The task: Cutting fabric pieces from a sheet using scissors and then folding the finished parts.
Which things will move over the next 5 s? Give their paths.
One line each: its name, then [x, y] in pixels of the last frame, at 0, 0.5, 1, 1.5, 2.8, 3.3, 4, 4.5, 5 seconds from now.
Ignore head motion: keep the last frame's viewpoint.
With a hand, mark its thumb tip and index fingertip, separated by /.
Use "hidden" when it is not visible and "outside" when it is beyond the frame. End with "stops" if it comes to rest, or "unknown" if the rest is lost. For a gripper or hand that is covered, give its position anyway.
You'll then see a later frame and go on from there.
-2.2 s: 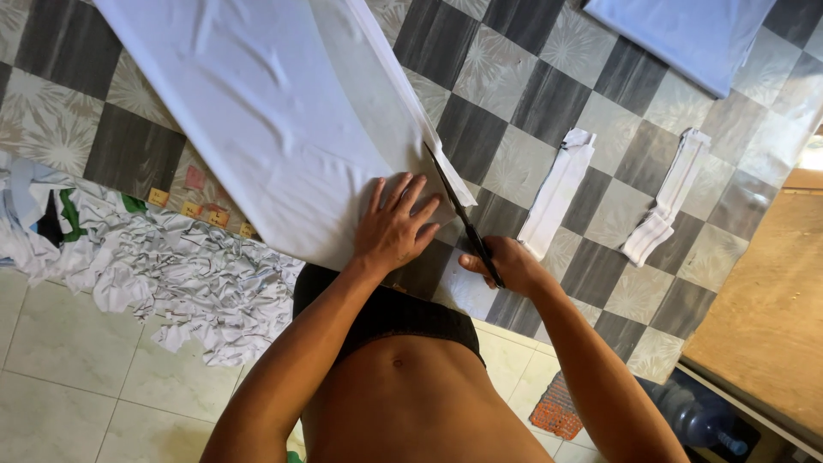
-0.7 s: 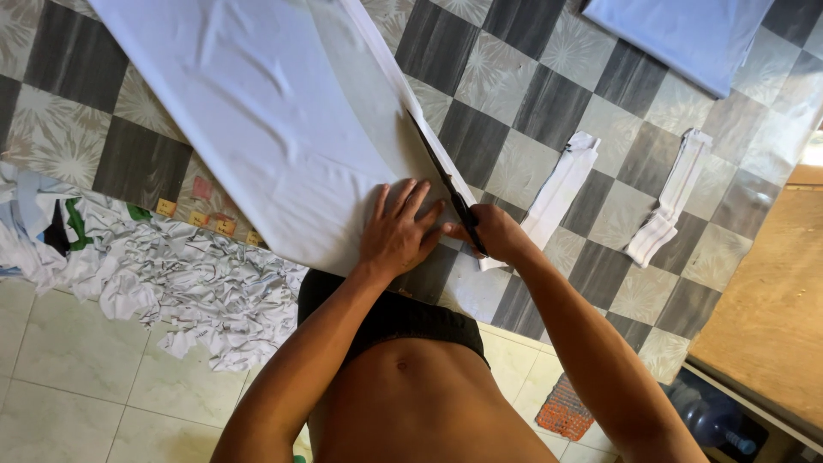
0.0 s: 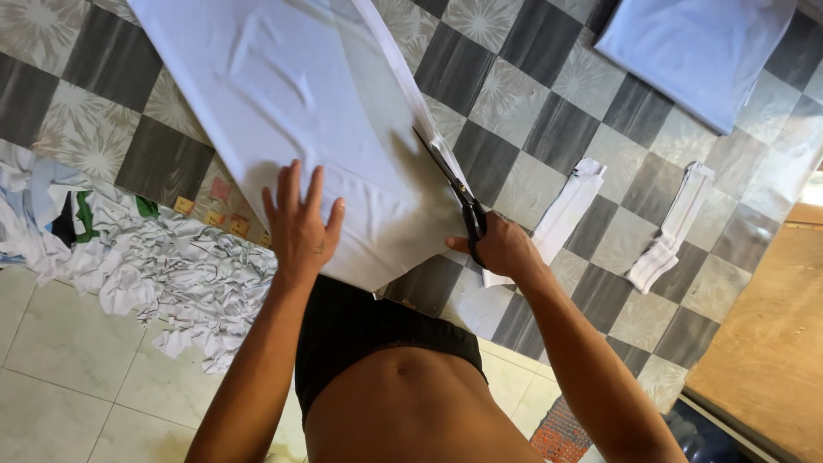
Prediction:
black-handled scissors: [462, 195] [459, 188] [454, 179] [446, 166] [435, 150] [429, 140] [422, 129] [418, 120] [415, 111]
white fabric panel: [302, 122] [306, 123] [305, 124] [301, 116] [288, 77] [285, 76] [282, 74] [283, 74] [275, 70]
left hand: [340, 200]/[321, 166] [309, 192]/[282, 164] [309, 191]/[282, 162] [310, 191]/[282, 162] [316, 215]/[282, 177] stops
right hand: [442, 239]/[483, 241] [444, 228]/[477, 232] [436, 223]/[471, 225] [423, 208]/[459, 209] [414, 195]/[452, 202] [406, 181]/[445, 189] [396, 168]/[436, 178] [397, 152]/[433, 163] [391, 146]/[431, 156]

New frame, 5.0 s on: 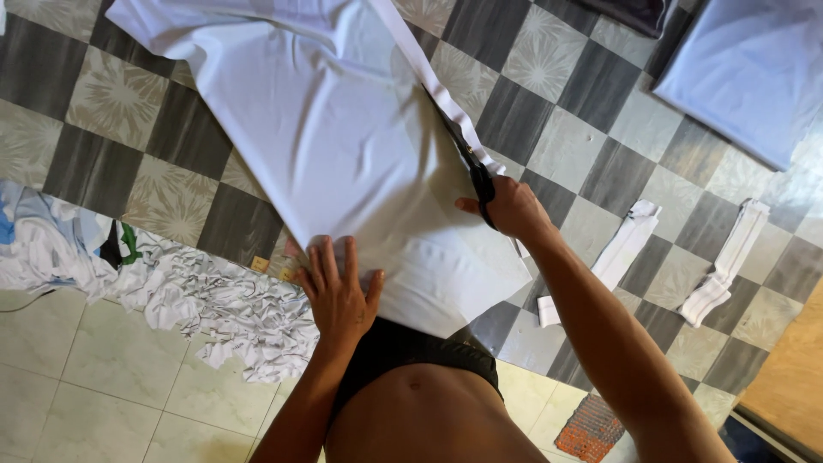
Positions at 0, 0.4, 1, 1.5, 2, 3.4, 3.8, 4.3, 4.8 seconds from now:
black-handled scissors: [475, 166] [470, 154] [457, 131] [448, 119] [442, 110] [422, 73] [413, 66] [473, 160] [533, 278]
white fabric panel: [341, 135] [341, 135] [341, 132] [339, 129] [335, 127] [332, 116] [335, 116] [329, 121] [328, 166]
left hand: [381, 272]/[350, 239] [383, 272]/[350, 239] [383, 271]/[350, 239] [383, 271]/[351, 239] [383, 271]/[351, 239] [383, 268]/[350, 236] [384, 270]/[349, 236] [361, 229]/[327, 193] [379, 280]/[340, 241]
right hand: [453, 202]/[488, 206] [448, 193]/[487, 192] [434, 175]/[474, 172] [428, 158]/[465, 159] [424, 143]/[459, 154] [406, 86]/[431, 109] [394, 81]/[424, 102] [469, 183]/[483, 207] [538, 309]/[531, 312]

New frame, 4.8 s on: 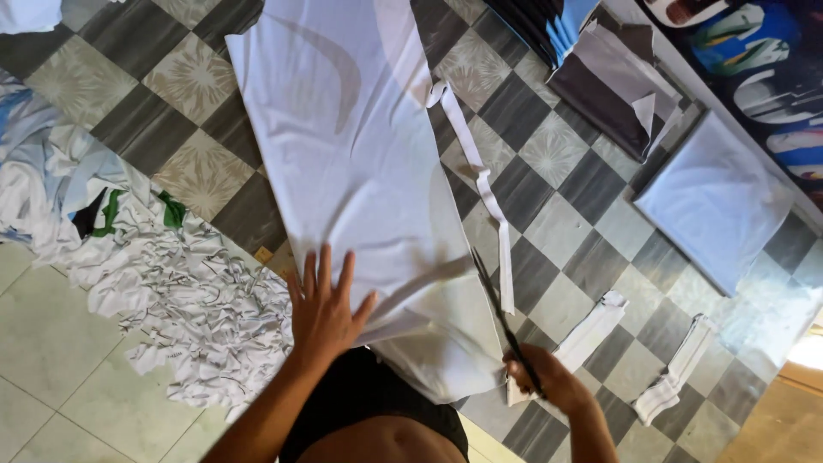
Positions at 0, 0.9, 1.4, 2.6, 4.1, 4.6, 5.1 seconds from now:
black-handled scissors: [509, 334] [478, 156] [473, 151] [465, 152] [454, 147] [441, 138] [437, 133]
white fabric panel: [360, 180] [358, 166] [359, 167] [357, 166] [355, 164] [349, 162] [354, 170]
left hand: [374, 294]/[349, 249] [330, 164]/[301, 123] [330, 163]/[300, 122] [333, 167]/[298, 123] [322, 134]/[289, 87] [320, 132]/[285, 87] [355, 89]/[334, 41]
right hand: [509, 364]/[500, 368] [479, 184]/[499, 192] [470, 179]/[491, 186] [455, 177]/[478, 185] [445, 174]/[470, 183] [433, 164]/[456, 174] [431, 158]/[450, 170]

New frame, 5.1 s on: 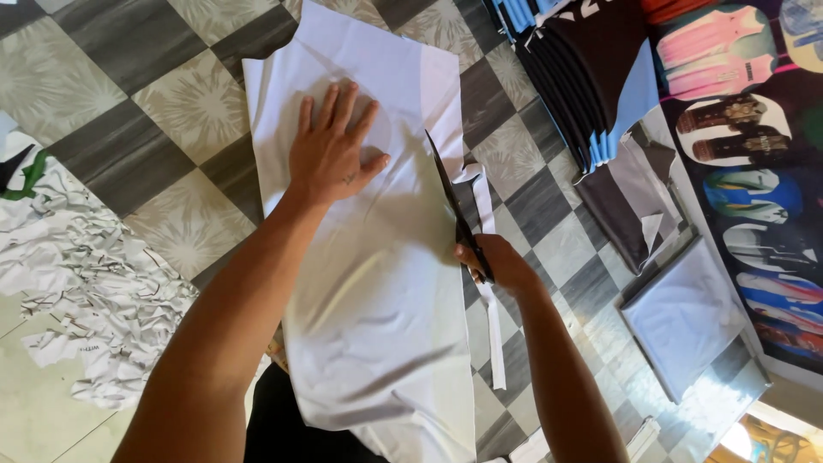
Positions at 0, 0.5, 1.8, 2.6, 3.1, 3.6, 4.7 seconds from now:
black-handled scissors: [462, 224] [459, 221] [435, 193] [424, 167] [426, 151] [426, 138] [460, 206]
right hand: [451, 249]/[467, 264] [447, 241]/[464, 259] [416, 208]/[431, 236] [399, 180]/[414, 211] [400, 156]/[416, 193] [397, 138]/[416, 174] [430, 215]/[449, 248]

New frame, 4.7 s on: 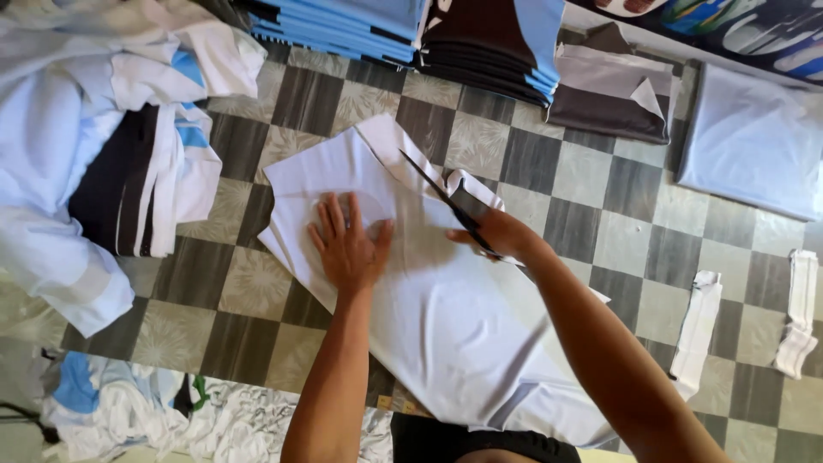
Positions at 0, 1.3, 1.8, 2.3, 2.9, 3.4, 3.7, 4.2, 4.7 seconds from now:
black-handled scissors: [460, 215] [746, 376] [785, 353] stops
white fabric panel: [431, 289] [445, 242] [468, 282] [499, 309] [462, 286] [463, 282] [528, 316] [491, 275] [507, 281]
long white fabric trim strip: [472, 184] [710, 332] [740, 315] [746, 318] stops
wide white fabric scrap: [696, 332] [790, 363] [811, 338] [797, 331] stops
left hand: [391, 224]/[351, 196] [582, 393]/[587, 348] [605, 458]/[613, 433] outside [463, 347]/[456, 334] [560, 414]/[556, 421] [598, 458]/[597, 445] [417, 283]/[395, 255] [452, 312]/[438, 297]
right hand: [444, 238]/[476, 251] [702, 396]/[715, 415] [759, 371]/[776, 367] [696, 351]/[693, 351] [550, 252]/[555, 239] [600, 298]/[599, 301] [685, 329]/[678, 333] [561, 263]/[557, 270] [533, 356]/[532, 355]

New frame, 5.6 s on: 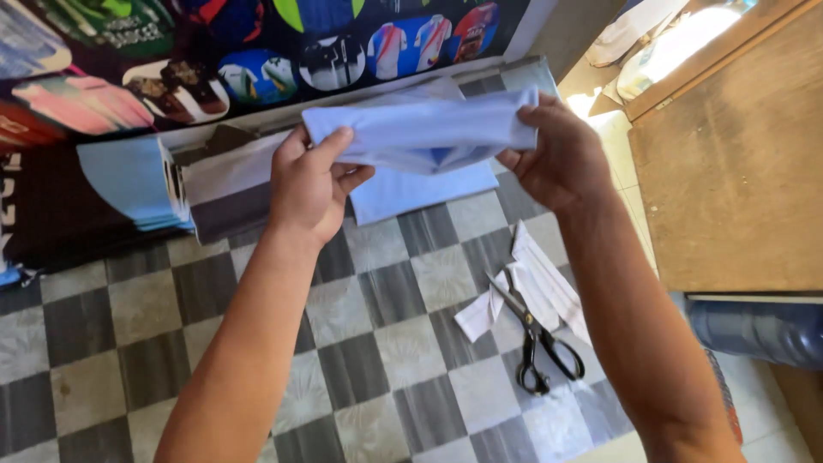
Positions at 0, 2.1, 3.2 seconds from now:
white fabric panel: [422, 131] hidden [409, 165]
left hand: [350, 130]/[335, 124] outside outside
right hand: [519, 109]/[522, 96] [232, 429]/[248, 421] outside

